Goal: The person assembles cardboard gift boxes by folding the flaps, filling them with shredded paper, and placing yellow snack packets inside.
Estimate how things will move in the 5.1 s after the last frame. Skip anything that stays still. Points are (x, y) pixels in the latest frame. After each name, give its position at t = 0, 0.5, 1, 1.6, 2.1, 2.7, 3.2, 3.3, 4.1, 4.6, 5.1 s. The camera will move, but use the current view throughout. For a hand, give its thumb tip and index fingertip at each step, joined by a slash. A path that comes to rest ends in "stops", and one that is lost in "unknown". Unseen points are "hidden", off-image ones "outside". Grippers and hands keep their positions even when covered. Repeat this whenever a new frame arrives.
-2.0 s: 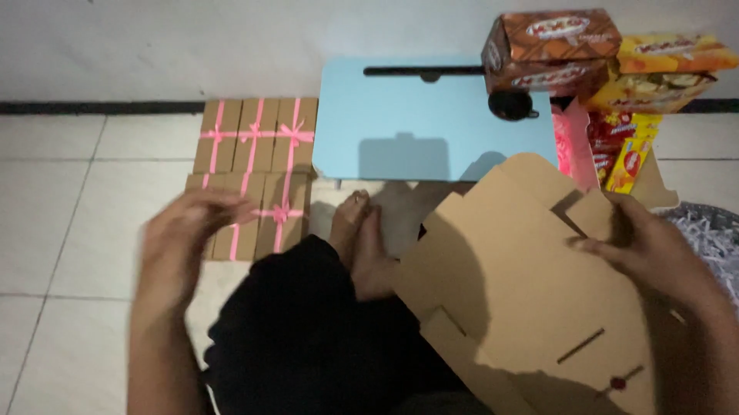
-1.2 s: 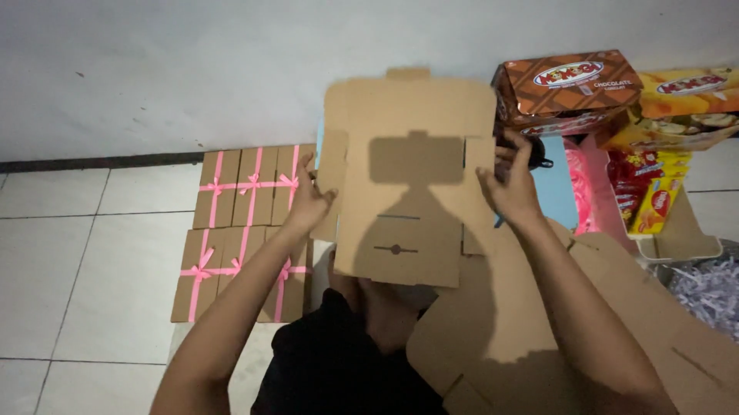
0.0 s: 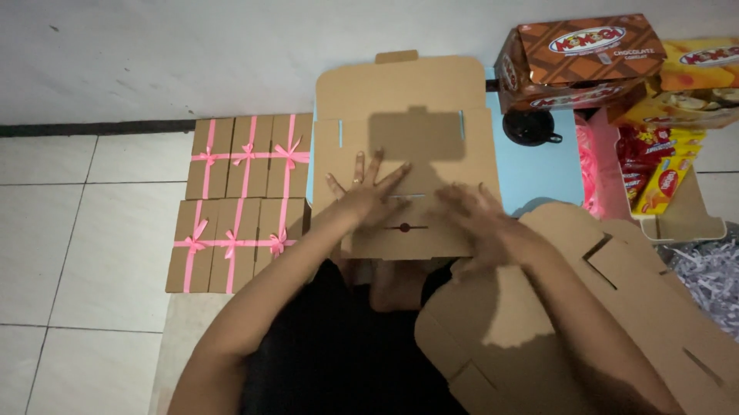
left hand: (409, 199)/(406, 167) (394, 163)/(391, 161) (356, 102)/(366, 136) (352, 110)/(361, 145) (389, 225)/(394, 167) (389, 222)/(394, 165) (388, 223)/(393, 167) (388, 223)/(392, 167) (389, 221)/(393, 165) (338, 143)/(315, 102) (324, 166)/(315, 107)
right hand: (452, 275)/(427, 211) (443, 220)/(445, 203) (452, 184)/(477, 174) (462, 211)/(453, 208) (479, 163)/(485, 137) (459, 154)/(476, 120) (486, 150)/(471, 139) (471, 170)/(487, 118) (496, 131)/(465, 172) (455, 209)/(455, 145) (456, 209)/(456, 145)

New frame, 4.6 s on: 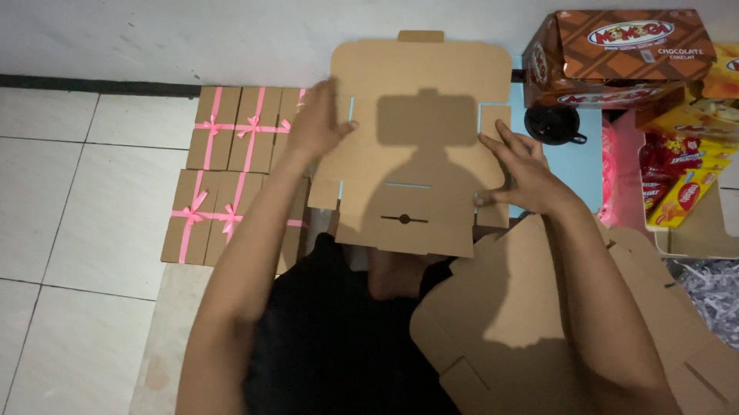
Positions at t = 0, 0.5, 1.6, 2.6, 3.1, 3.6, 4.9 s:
left hand: (357, 124)/(336, 78) (339, 147)/(335, 83) (308, 132)/(315, 146) (373, 177)/(348, 159) (366, 191)/(357, 147) (370, 149)/(370, 101) (395, 192)/(384, 140)
right hand: (474, 205)/(481, 137) (475, 205)/(482, 138) (474, 204)/(483, 139) (475, 203)/(484, 139) (474, 202)/(484, 138) (476, 203)/(485, 138) (477, 94)/(491, 52)

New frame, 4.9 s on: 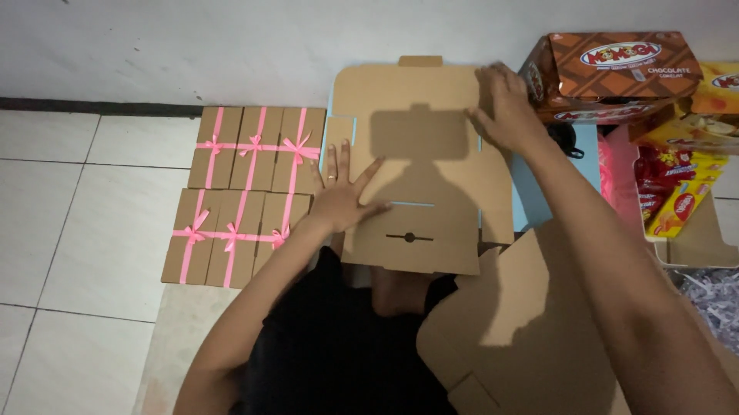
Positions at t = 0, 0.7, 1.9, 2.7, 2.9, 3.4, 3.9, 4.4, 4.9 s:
brown cardboard gift box: (416, 164) (414, 166) (414, 178) (412, 170) (412, 170) (409, 168) (410, 169) (403, 170) (401, 171)
left hand: (393, 205)/(380, 154) (390, 207)/(379, 158) (393, 204)/(369, 174) (393, 145)/(345, 96) (398, 154)/(348, 102) (394, 147)/(347, 101) (388, 154)/(344, 98) (405, 163)/(378, 124) (401, 166)/(384, 123)
right hand: (469, 110)/(482, 69) (454, 87)/(483, 65) (454, 192)/(456, 177) (462, 137)/(488, 89) (455, 142)/(485, 87) (429, 87)/(432, 36) (408, 121)/(409, 107) (405, 160)/(411, 124) (503, 162)/(521, 137)

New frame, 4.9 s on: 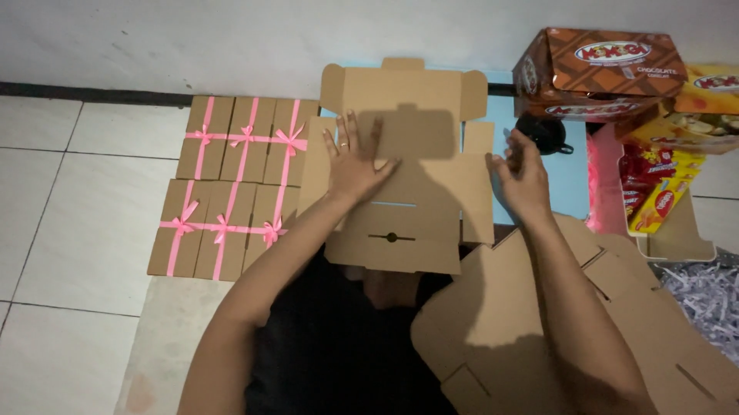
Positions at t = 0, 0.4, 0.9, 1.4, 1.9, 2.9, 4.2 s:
brown cardboard gift box: (397, 165) (397, 167) (397, 164) (413, 167) (424, 165) (431, 161) (435, 153)
left hand: (396, 161)/(381, 118) (396, 162)/(381, 121) (397, 161)/(376, 119) (308, 201)/(333, 162) (364, 200)/(361, 198) (373, 182)/(375, 189) (392, 184)/(380, 147)
right hand: (497, 158)/(514, 134) (466, 173)/(477, 126) (478, 228)/(464, 189) (482, 203)/(493, 200) (486, 211)/(499, 212) (486, 199)/(488, 207) (493, 205)/(503, 194)

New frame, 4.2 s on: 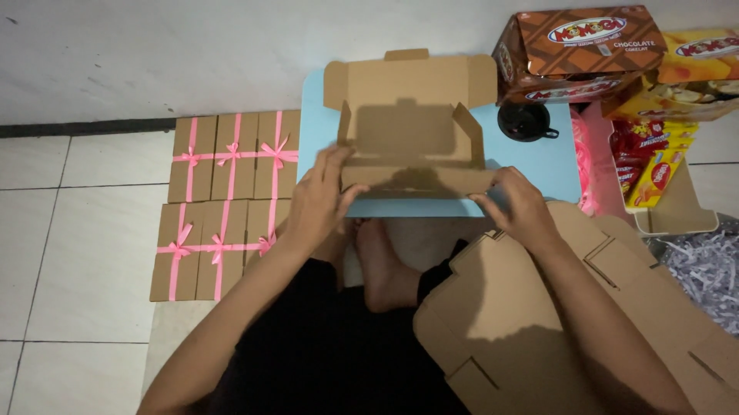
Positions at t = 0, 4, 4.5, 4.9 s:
left hand: (369, 186)/(351, 151) (388, 217)/(381, 177) stops

